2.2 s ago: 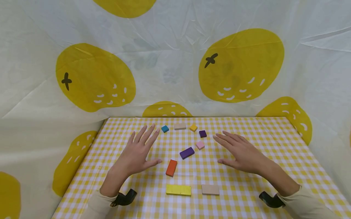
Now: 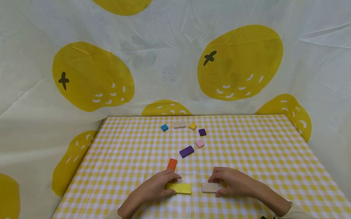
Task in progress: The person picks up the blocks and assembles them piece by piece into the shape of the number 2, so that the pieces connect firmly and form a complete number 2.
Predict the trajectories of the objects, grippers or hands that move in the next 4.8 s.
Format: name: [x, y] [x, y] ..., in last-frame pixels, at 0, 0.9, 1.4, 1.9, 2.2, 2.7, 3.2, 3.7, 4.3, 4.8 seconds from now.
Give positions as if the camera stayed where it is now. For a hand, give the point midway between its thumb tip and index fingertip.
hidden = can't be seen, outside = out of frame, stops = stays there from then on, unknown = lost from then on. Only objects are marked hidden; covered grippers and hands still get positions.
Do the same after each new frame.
long yellow block: [179, 188] [182, 185] [185, 182] [187, 180] [187, 178] [187, 176] stops
wide natural wood block: [211, 187] [209, 187] [207, 183] [206, 181] [206, 179] [206, 176] stops
left hand: [182, 187] [185, 188] [188, 185] [189, 183] [191, 180] [190, 178] [189, 176] [189, 177] [188, 174] [181, 165]
right hand: [217, 191] [216, 191] [214, 187] [213, 184] [213, 182] [211, 179] [210, 177] [209, 177] [209, 177] [208, 174]

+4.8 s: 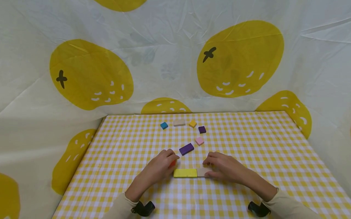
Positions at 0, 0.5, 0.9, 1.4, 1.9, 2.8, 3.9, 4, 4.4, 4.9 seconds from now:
orange block: [172, 164] [172, 163] [172, 162] [171, 162] [172, 159] [176, 158] [179, 158] stops

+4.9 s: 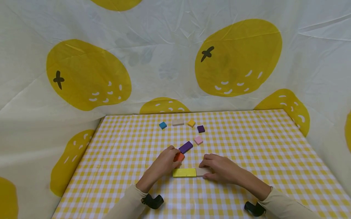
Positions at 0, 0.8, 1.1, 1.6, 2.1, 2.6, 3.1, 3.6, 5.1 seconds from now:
left hand: [185, 159] [197, 170] [198, 174] [199, 175] [200, 175] [200, 175] [199, 175] stops
right hand: [205, 174] [206, 174] [206, 174] [206, 175] [205, 160] [199, 150] [195, 146] [192, 146] [191, 148]

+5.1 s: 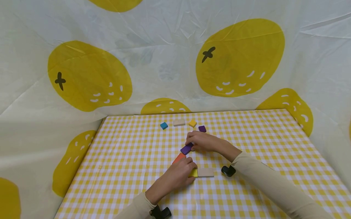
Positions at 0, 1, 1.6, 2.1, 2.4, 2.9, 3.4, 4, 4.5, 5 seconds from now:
right hand: [192, 149] [194, 150] [195, 150] [195, 151] [196, 151] [195, 150] [198, 142] [203, 141] [202, 143] [202, 144]

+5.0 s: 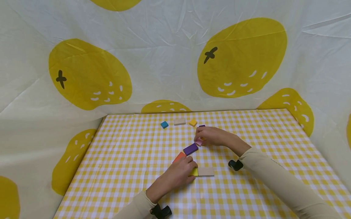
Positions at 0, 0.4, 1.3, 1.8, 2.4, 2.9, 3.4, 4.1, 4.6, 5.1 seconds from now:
small dark purple block: [202, 126] [202, 126] [202, 126] [202, 126] [202, 126] [203, 128] [202, 129] [200, 131] [199, 132] [199, 133]
right hand: [202, 144] [202, 144] [202, 145] [202, 143] [205, 133] [206, 126] [204, 129] [203, 132] [202, 133] [202, 135]

